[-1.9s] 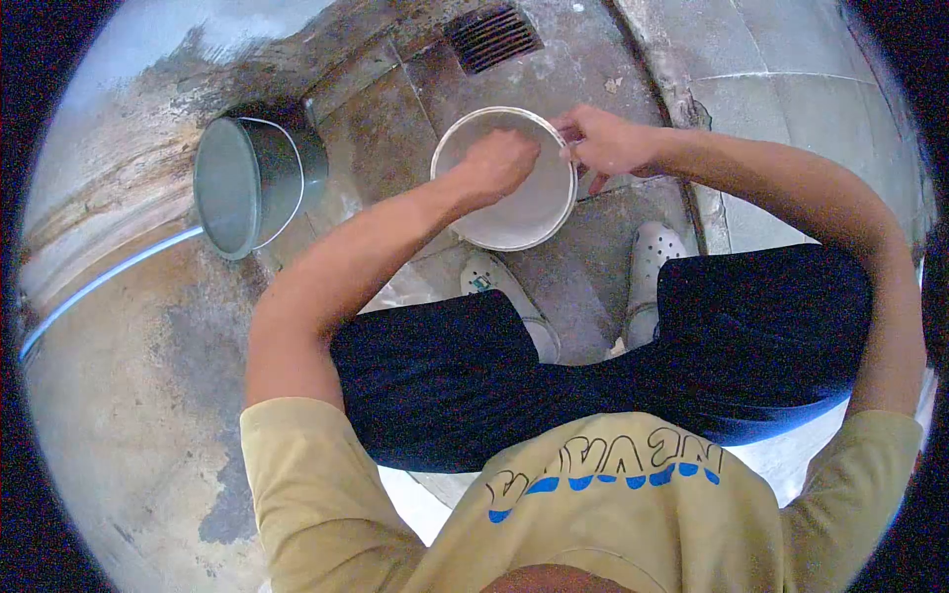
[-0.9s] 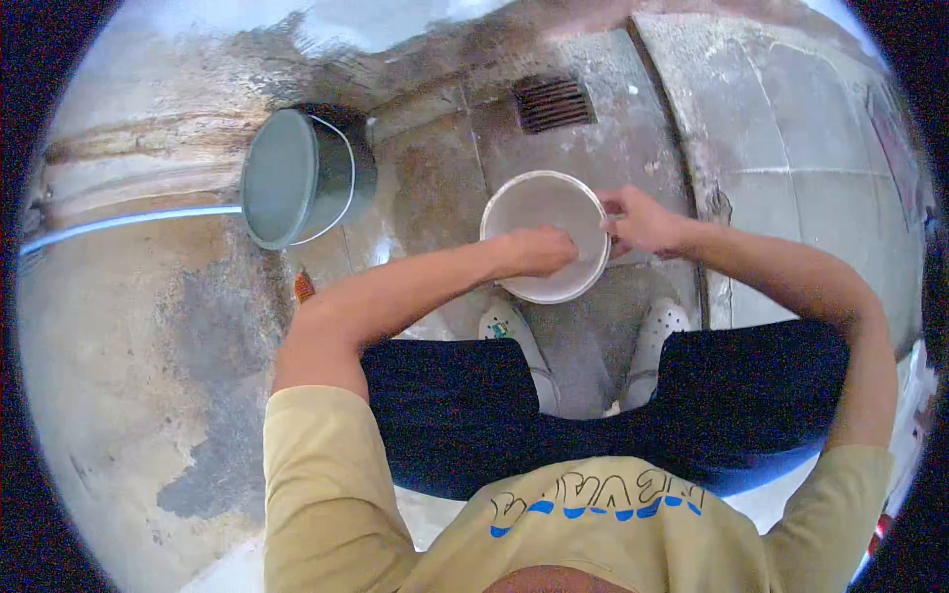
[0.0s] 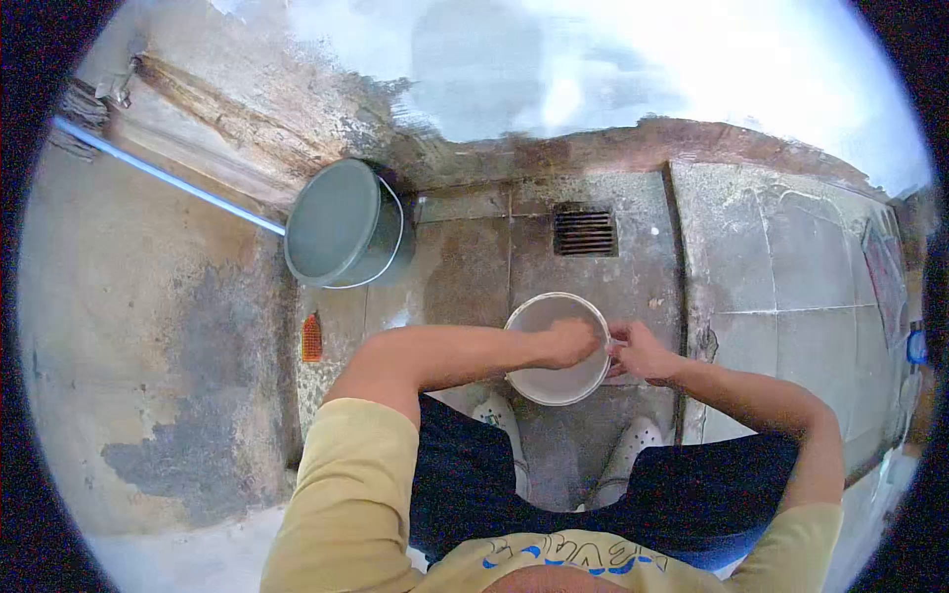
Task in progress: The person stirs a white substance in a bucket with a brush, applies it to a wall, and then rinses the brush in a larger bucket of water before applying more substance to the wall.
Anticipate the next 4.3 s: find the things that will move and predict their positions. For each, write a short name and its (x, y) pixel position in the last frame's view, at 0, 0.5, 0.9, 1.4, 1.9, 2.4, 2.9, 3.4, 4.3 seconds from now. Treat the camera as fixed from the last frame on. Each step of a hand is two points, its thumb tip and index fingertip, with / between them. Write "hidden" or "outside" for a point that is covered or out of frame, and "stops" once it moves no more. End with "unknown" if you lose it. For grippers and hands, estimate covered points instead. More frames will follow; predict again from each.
white paintbrush: hidden hidden hidden hidden hidden (571, 338) (573, 348) (561, 370) hidden
left hand: (585, 343)/(581, 341) (559, 368)/(558, 366) (537, 372)/(544, 369) (551, 352)/(549, 351) (568, 341)/(562, 341) (559, 350)/(553, 350) (563, 357)/(560, 358) (543, 369)/(550, 359) (564, 357)/(563, 353)

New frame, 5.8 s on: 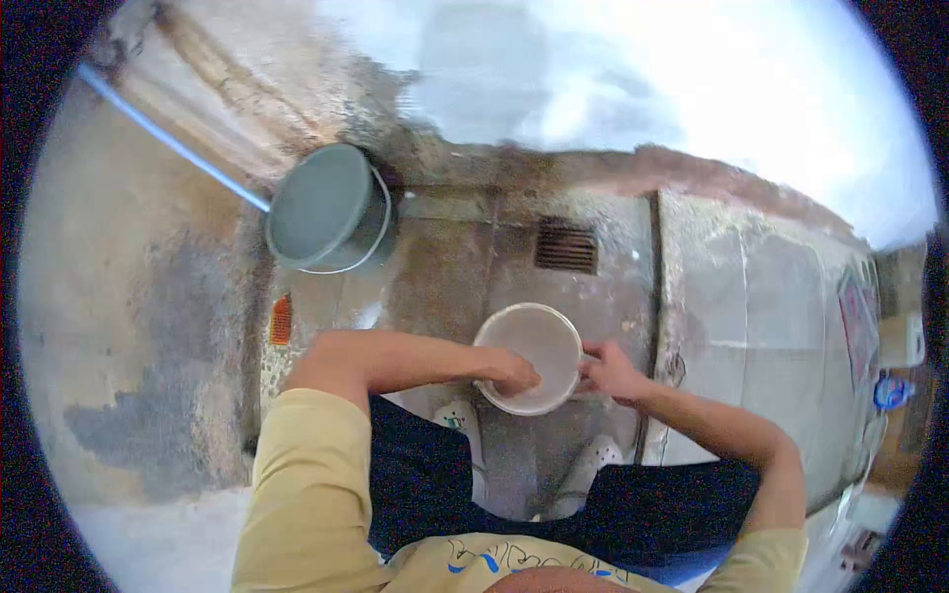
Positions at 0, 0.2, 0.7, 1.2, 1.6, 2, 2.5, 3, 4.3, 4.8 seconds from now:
white paintbrush: hidden hidden hidden hidden (536, 375) (489, 346) (520, 356) (528, 369) (478, 392) (473, 397)
left hand: (509, 383)/(516, 382) (504, 384)/(521, 378) (543, 358)/(536, 355) (538, 374)/(538, 369) (506, 365)/(509, 364) (447, 357)/(450, 342) (469, 359)/(480, 348) (498, 377)/(487, 366) (450, 407)/(436, 422) (444, 408)/(432, 423)

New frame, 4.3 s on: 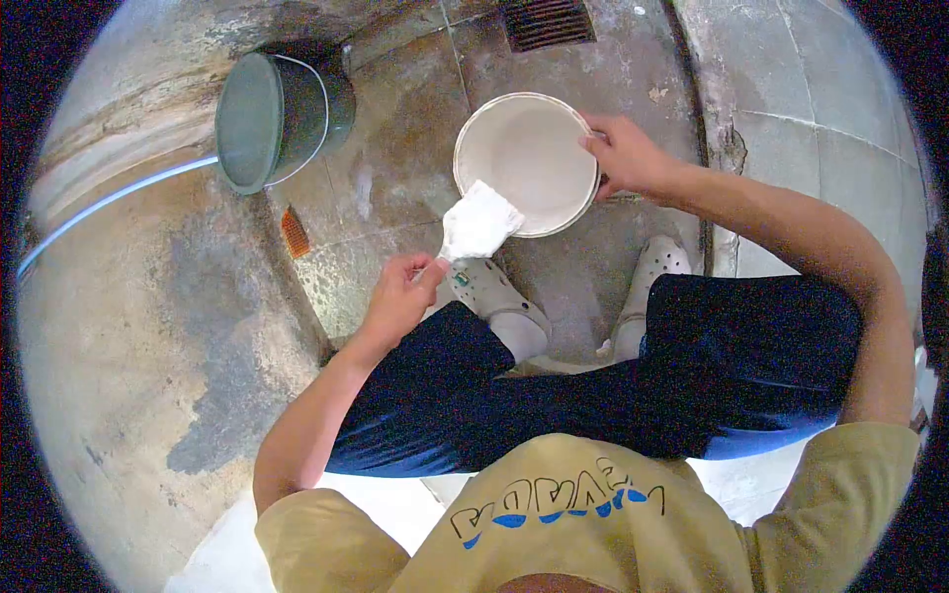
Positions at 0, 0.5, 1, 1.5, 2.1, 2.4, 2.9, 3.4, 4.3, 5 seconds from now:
white paintbrush: (474, 227) (468, 236) (444, 223) (503, 188) (481, 229) (476, 237) (471, 244) (510, 190) hidden (344, 93)
left hand: (443, 259)/(439, 279) (432, 265)/(429, 285) (415, 261)/(409, 281) (467, 227)/(471, 195) (434, 289)/(452, 240) (433, 297)/(450, 249) (429, 302)/(446, 253) (469, 228)/(477, 198) (516, 181)/(519, 178) (319, 166)/(325, 146)
right hand: (580, 134)/(565, 118) (582, 138)/(567, 122) (583, 139)/(568, 120) (581, 139)/(569, 119) (580, 139)/(563, 120) (581, 138)/(564, 124) (581, 139)/(564, 120) (579, 139)/(567, 125) (582, 140)/(566, 124) outside

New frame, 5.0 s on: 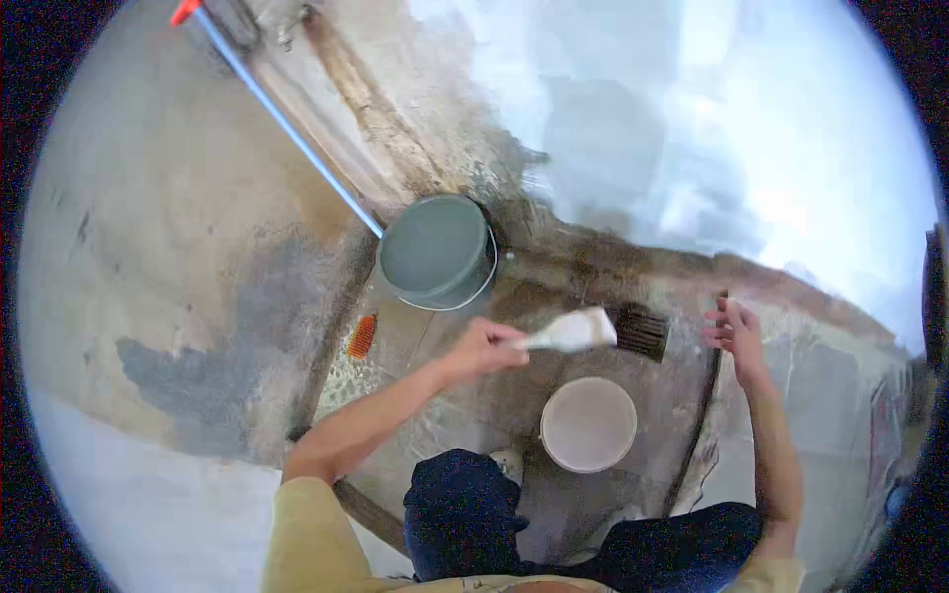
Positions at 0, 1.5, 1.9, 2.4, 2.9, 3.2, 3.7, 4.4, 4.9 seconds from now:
white paintbrush: (566, 334) (354, 69) (527, 34) (400, 59) (387, 82) (404, 55) (426, 52) outside (574, 79)
left hand: (526, 357)/(528, 346) (361, 83)/(355, 88) (506, 64)/(495, 70) (413, 84)/(408, 92) (398, 105)/(388, 111) (429, 81)/(418, 87) (412, 46)/(401, 55) outside (472, 4)/(467, 4)
right hand: (726, 297)/(714, 301) (624, 415)/(626, 395) (611, 408)/(614, 385) (621, 411)/(623, 386) (623, 418)/(626, 390) (611, 413)/(616, 389) (621, 418)/(624, 393) (609, 418)/(614, 392) (609, 420)/(612, 396)

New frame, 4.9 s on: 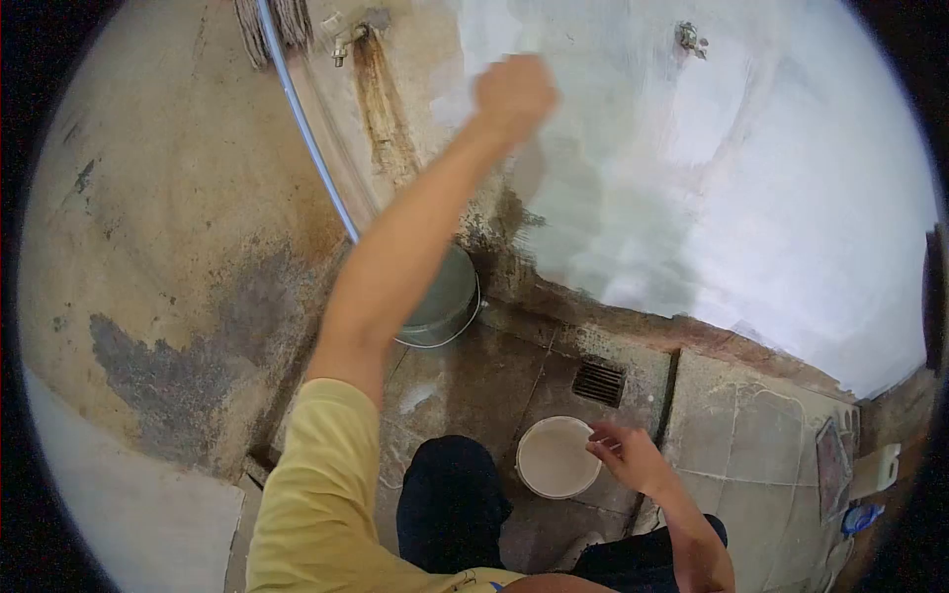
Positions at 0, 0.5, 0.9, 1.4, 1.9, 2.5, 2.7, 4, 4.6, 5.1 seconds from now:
white paintbrush: (607, 176) (619, 295) (572, 422) (544, 439) (573, 453) (569, 453) (573, 454) hidden (542, 451) (535, 449)
left hand: (539, 89)/(531, 86) (598, 293)/(584, 291) (559, 409)/(540, 403) (526, 428)/(514, 422) (560, 457)/(558, 457) (552, 449)/(550, 447) (560, 455)/(556, 455) (559, 456)/(560, 454) (517, 441)/(505, 443) (518, 451)/(496, 455)
right hand: (595, 441)/(595, 424) (609, 498)/(616, 465) (647, 510)/(650, 471) (673, 500)/(674, 469) (668, 514)/(666, 480) (667, 521)/(666, 484) (666, 522)/(665, 485) (599, 481)/(603, 474) (600, 457)/(598, 455) (598, 455)/(596, 446)

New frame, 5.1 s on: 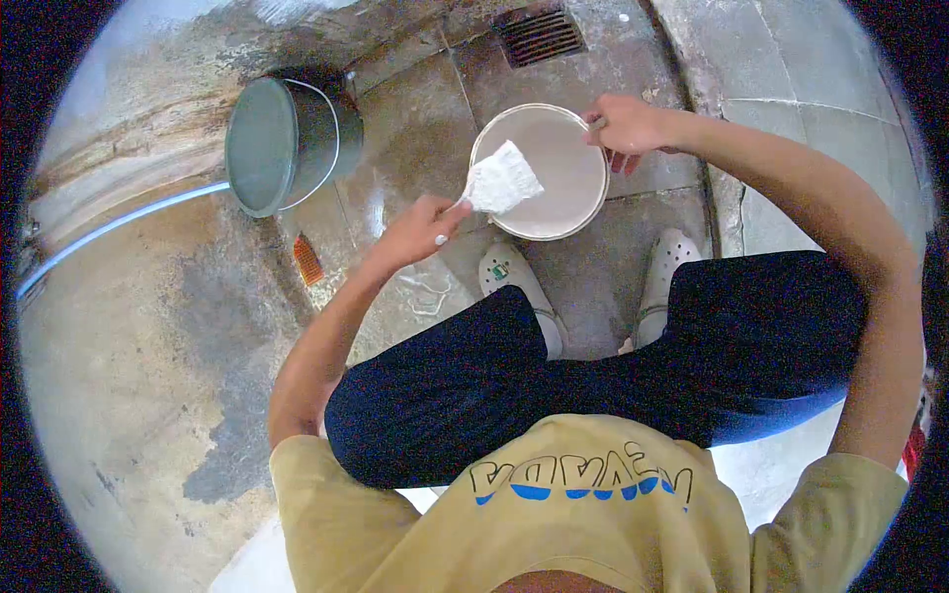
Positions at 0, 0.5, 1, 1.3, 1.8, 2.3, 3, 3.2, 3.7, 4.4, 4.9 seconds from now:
white paintbrush: (494, 184) (464, 212) (439, 198) (509, 181) (478, 212) (458, 222) (506, 179) (500, 190) (457, 211) (503, 181) (487, 194)
left hand: (468, 208)/(454, 228) (436, 224)/(408, 243) (409, 228)/(390, 248) (486, 204)/(465, 204) (455, 232)/(441, 228) (433, 243)/(419, 240) (468, 206)/(452, 200) (470, 218)/(454, 216) (425, 238)/(410, 236) (463, 203)/(446, 195) (447, 227)/(448, 210)
right hand: (586, 136)/(580, 122) (585, 137)/(578, 133) (587, 135)/(579, 134) stops

